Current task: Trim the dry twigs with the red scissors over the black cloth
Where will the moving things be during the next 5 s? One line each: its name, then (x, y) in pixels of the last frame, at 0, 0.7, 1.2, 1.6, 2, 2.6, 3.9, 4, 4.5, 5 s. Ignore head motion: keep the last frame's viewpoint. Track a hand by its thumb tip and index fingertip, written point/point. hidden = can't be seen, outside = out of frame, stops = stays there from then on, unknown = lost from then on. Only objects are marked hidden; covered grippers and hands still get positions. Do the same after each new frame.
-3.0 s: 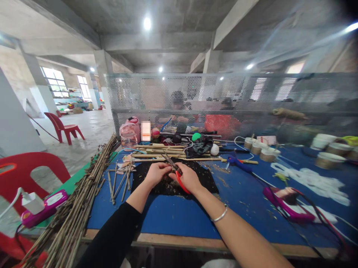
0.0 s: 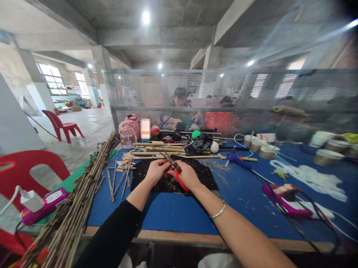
short dry twig piece: (169, 164) (169, 163) (169, 162) (169, 163) (168, 162) (167, 162) (163, 161) hidden hidden hidden
long dry twig: (125, 183) (125, 183) (125, 183) (125, 183) (125, 183) (125, 183) (125, 183) (125, 183) (129, 180) (132, 176)
left hand: (172, 163)/(172, 164) (171, 162)/(171, 164) (170, 161)/(170, 164) (170, 162)/(170, 164) (169, 160)/(170, 163) (168, 160)/(169, 162) (163, 162)/(164, 166) (160, 164)/(157, 168) (129, 161)/(126, 160) unknown

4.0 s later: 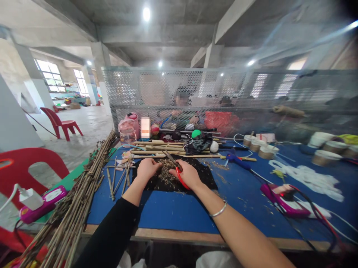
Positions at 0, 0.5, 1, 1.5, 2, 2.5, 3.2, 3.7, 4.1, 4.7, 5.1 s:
red-handled scissors: (177, 167) (180, 167) (179, 168) (179, 166) (180, 166) (186, 163) (185, 164) (183, 166) stops
long dry twig: (125, 182) (128, 179) (132, 175) (136, 171) (161, 177) (173, 172) (179, 179) (180, 181) (179, 182) (178, 180) (177, 180)
left hand: (160, 163)/(157, 167) (129, 160)/(126, 159) unknown
right hand: (172, 170)/(175, 162) (175, 168)/(177, 160) (175, 169)/(176, 161) (173, 167)/(176, 160) (175, 165)/(177, 160) (180, 161)/(182, 156) (178, 165)/(179, 158) (175, 167)/(177, 157) (175, 166)/(176, 164) (174, 168)/(177, 159) (175, 166)/(176, 162)

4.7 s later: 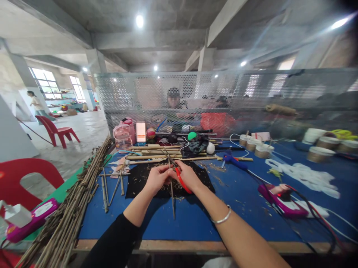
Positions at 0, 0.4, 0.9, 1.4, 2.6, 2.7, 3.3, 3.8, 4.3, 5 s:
left hand: (174, 170)/(174, 166) (173, 169)/(174, 166) (174, 169)/(175, 166) (173, 168)/(174, 168) (171, 168)/(173, 170) (172, 168)/(173, 169) (168, 165)/(171, 165) (169, 168)/(170, 171) (168, 168)/(168, 173) (168, 167)/(169, 170)
right hand: (170, 173)/(172, 163) (170, 171)/(172, 167) (169, 172)/(170, 166) (170, 173)/(172, 167) (170, 176)/(171, 168) (169, 176)/(170, 168) (165, 173)/(166, 167) (167, 177)/(169, 167) (165, 177)/(167, 168) (166, 181)/(169, 166)

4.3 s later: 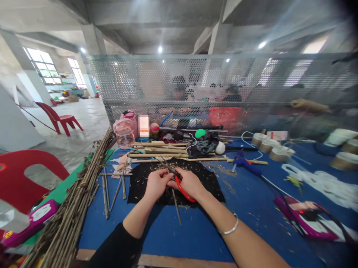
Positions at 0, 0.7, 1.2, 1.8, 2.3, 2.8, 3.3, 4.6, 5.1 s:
red-handled scissors: (177, 179) (178, 181) (183, 183) (182, 181) (181, 181) (181, 181) (181, 169) (180, 177) (180, 180)
left hand: (174, 174)/(173, 178) (173, 172)/(174, 174) (177, 173)/(179, 175) (175, 172)/(176, 171) (175, 172)/(178, 175) (175, 173)/(178, 175) (173, 165)/(175, 163) (175, 170)/(178, 175) (174, 172)/(175, 178)
right hand: (170, 183)/(172, 172) (171, 188)/(175, 169) (173, 191)/(178, 170) (173, 185)/(175, 172) (173, 187)/(175, 170) (174, 185)/(175, 175) (175, 172)/(177, 162) (172, 185)/(175, 167) (172, 185)/(174, 178)

